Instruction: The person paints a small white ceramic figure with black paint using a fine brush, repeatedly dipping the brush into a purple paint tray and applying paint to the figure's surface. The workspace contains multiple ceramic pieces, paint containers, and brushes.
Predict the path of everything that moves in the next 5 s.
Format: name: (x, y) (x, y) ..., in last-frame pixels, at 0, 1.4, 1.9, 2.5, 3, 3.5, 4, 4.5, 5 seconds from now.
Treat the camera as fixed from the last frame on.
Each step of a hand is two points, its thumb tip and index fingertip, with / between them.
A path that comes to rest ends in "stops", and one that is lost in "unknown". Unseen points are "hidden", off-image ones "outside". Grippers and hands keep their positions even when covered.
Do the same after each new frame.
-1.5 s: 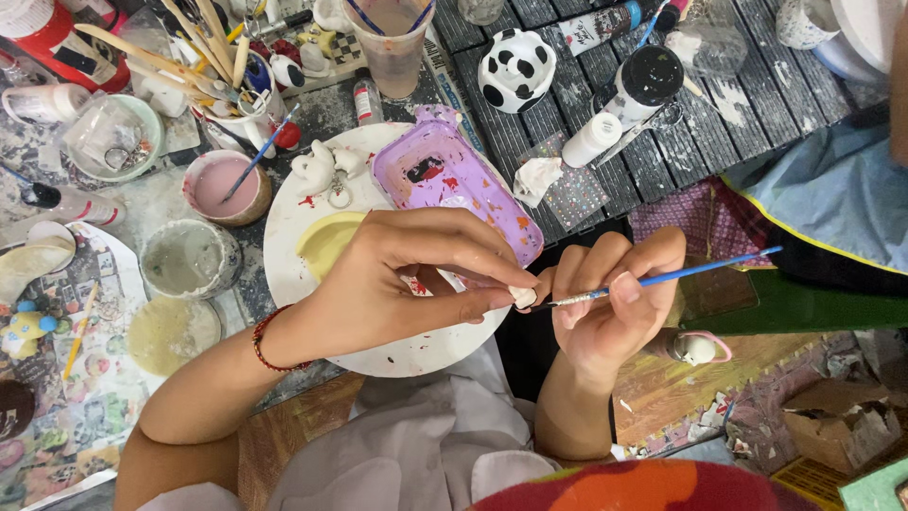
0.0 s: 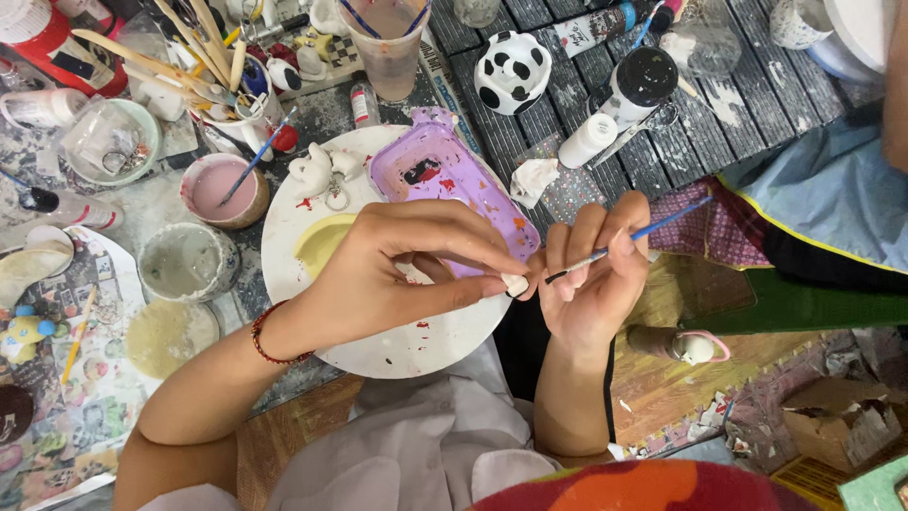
fine blue-handled paintbrush: (629, 238) (673, 285) (677, 283) (676, 285) (662, 277) (665, 287) (674, 277) (670, 281) (670, 285)
left hand: (491, 292)/(511, 268) (492, 281)/(507, 256) (494, 283)/(508, 260) (493, 281)/(510, 256) (488, 281)/(508, 255) (492, 281)/(511, 256) (497, 281)/(516, 257) (495, 266)/(517, 253) (494, 266)/(515, 255)
right hand: (630, 230)/(608, 245) (635, 292)/(623, 275) (635, 288)/(621, 274) (628, 283)/(619, 270) (627, 279)/(611, 275) (628, 287)/(614, 278) (665, 278)/(628, 276) (654, 277)/(628, 276) (628, 279)/(620, 277)

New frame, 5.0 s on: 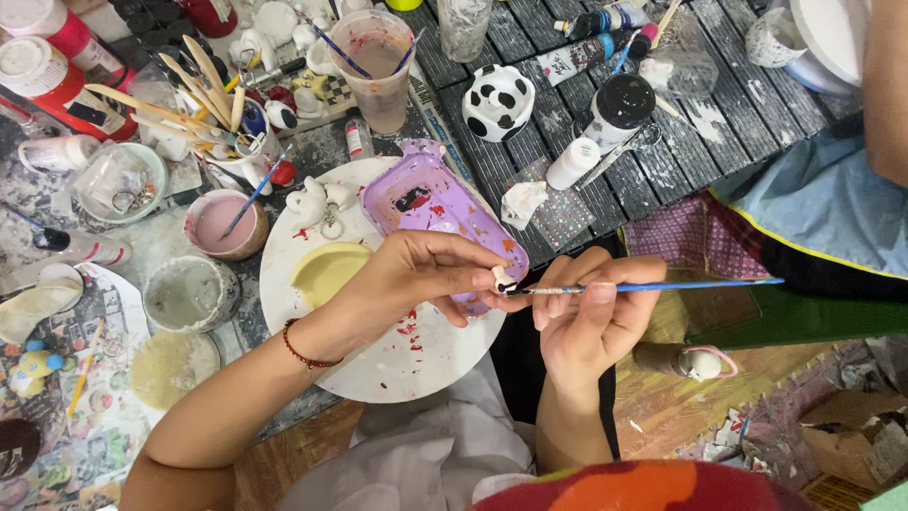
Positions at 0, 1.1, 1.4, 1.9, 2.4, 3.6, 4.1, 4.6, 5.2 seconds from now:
fine blue-handled paintbrush: (645, 287) (643, 280) (645, 283) (645, 281) (642, 279) (615, 270) (616, 269) (624, 274) (623, 282)
right hand: (605, 282)/(601, 282) (598, 274)/(594, 276) (599, 275)/(595, 281) (615, 274)/(605, 275) (606, 276)/(599, 276) (586, 265)/(586, 268) (590, 264)/(587, 272) (602, 260)/(598, 272) (605, 280)/(597, 271)

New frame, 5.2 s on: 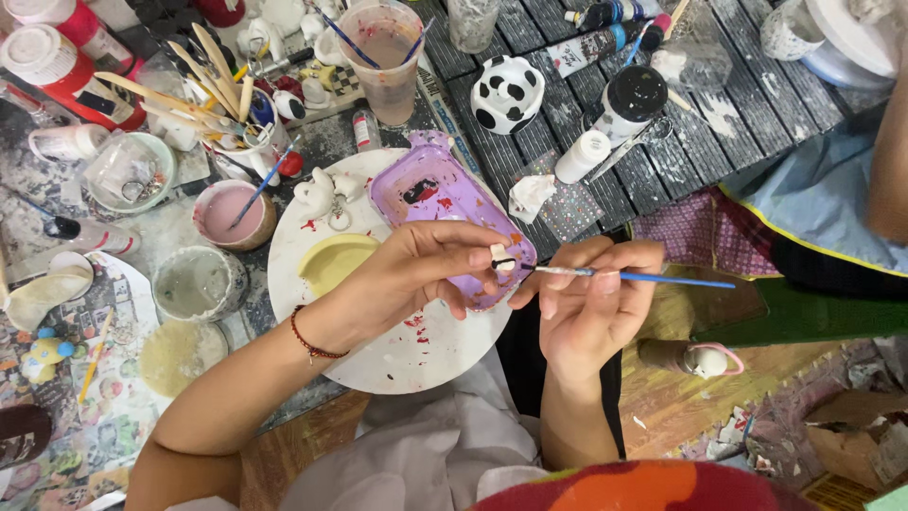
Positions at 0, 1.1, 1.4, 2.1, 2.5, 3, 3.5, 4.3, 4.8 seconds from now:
fine blue-handled paintbrush: (629, 275) (628, 301) (628, 302) (627, 298) (627, 305) (630, 312) (628, 300) (656, 271) (647, 273)
right hand: (610, 272)/(602, 264) (592, 287)/(610, 279) (590, 290)/(609, 279) (595, 281)/(610, 275) (594, 290)/(611, 280) (583, 288)/(608, 282) (592, 283)/(606, 278) (649, 262)/(635, 266) (629, 263)/(621, 263)

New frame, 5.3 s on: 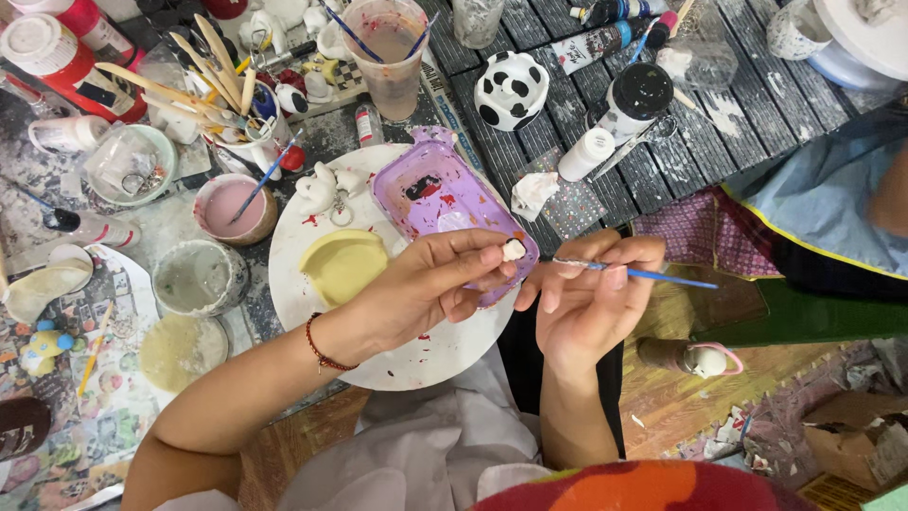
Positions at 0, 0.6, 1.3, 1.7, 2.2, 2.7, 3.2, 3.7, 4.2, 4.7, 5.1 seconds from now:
small white ceramic figure: (512, 250) (517, 265) (462, 178) (465, 177) (472, 182) (499, 234) (512, 264) stops
fine blue-handled paintbrush: (629, 271) (655, 329) (612, 231) (522, 232) (521, 230) (637, 307) (610, 352) (604, 357) stops
left hand: (485, 252)/(511, 250) (486, 266)/(508, 270) (436, 193)/(459, 187) (440, 187)/(462, 192) (444, 195)/(467, 194) (467, 242)/(495, 247) (480, 267)/(505, 264) (478, 272)/(502, 262) unknown
right hand: (622, 265)/(613, 260) (632, 311)/(626, 294) (541, 223)/(558, 227) (481, 241)/(498, 239) (479, 236)/(498, 237) (606, 289)/(625, 271) (573, 316)/(605, 306) (564, 316)/(598, 310) stops

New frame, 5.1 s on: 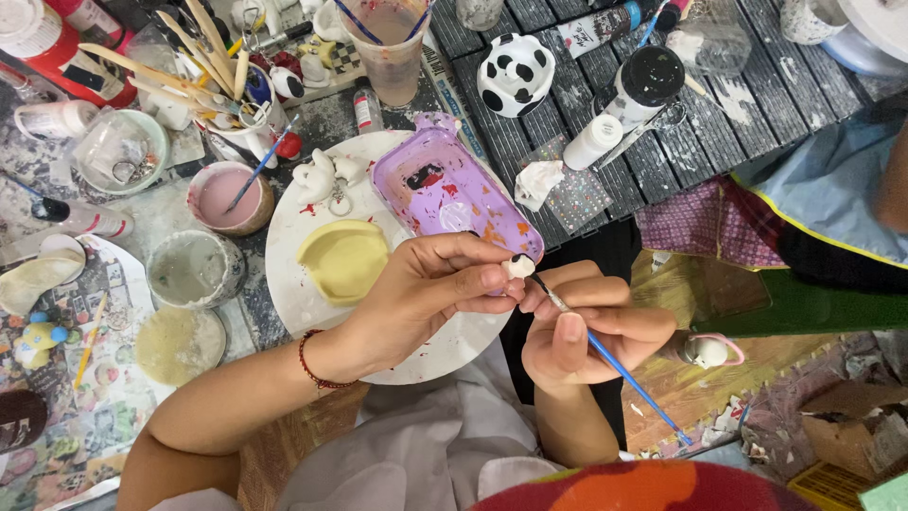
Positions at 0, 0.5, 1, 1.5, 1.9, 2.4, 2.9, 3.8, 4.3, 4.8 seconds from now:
small white ceramic figure: (519, 265) (521, 267) (521, 267) (521, 268) (521, 268) (511, 248) stops
fine blue-handled paintbrush: (611, 359) (613, 359) (612, 358) (609, 355) (618, 356) (608, 359) (599, 340) stops
left hand: (486, 272)/(509, 261) (486, 270)/(510, 263) (487, 272)/(511, 264) (487, 271)/(510, 263) (486, 273)/(511, 263) (478, 254)/(506, 255) stops
right hand: (568, 320)/(602, 312) (570, 321)/(606, 310) (567, 318)/(604, 308) (571, 320)/(604, 309) (574, 316)/(607, 309) (566, 314)/(601, 307) (558, 301)/(593, 292) (551, 295)/(589, 293) stops

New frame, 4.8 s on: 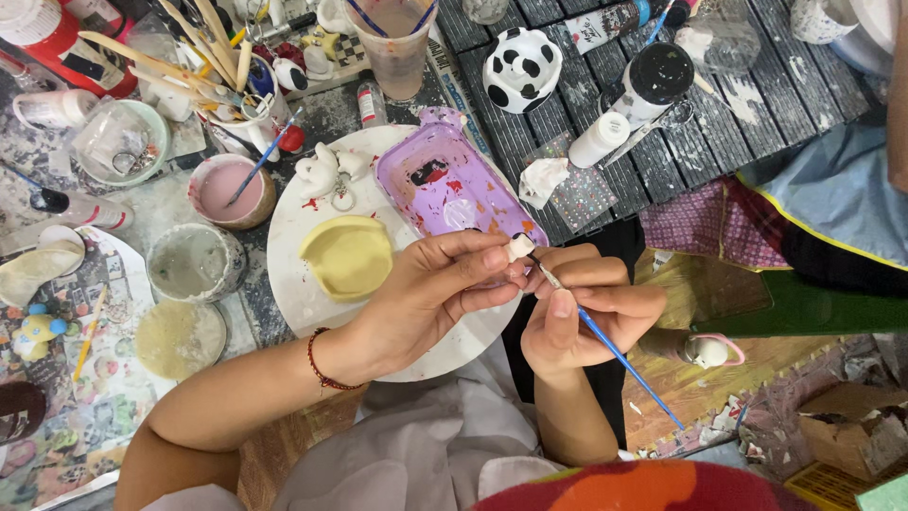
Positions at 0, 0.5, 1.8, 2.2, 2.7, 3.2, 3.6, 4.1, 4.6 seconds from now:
small white ceramic figure: (521, 247) (519, 243) (516, 247) (516, 247) (517, 250) (519, 262) stops
fine blue-handled paintbrush: (606, 341) (609, 338) (611, 340) (621, 336) (612, 350) (607, 318) (582, 313) (590, 305) (593, 320)
left hand: (486, 255)/(516, 253) (483, 249)/(513, 253) (489, 250)/(521, 250) (489, 247)/(521, 265) (490, 251)/(520, 262) (495, 268)/(515, 247) (495, 266)/(500, 228) (499, 263)/(515, 242) (501, 270)/(512, 213)
right hand: (559, 291)/(597, 292) (569, 293)/(602, 290) (566, 302)/(598, 297) (574, 301)/(601, 296) (569, 307)/(602, 300) (588, 333)/(608, 275) (500, 283)/(577, 280) (516, 279)/(587, 277) (527, 270)/(587, 304)

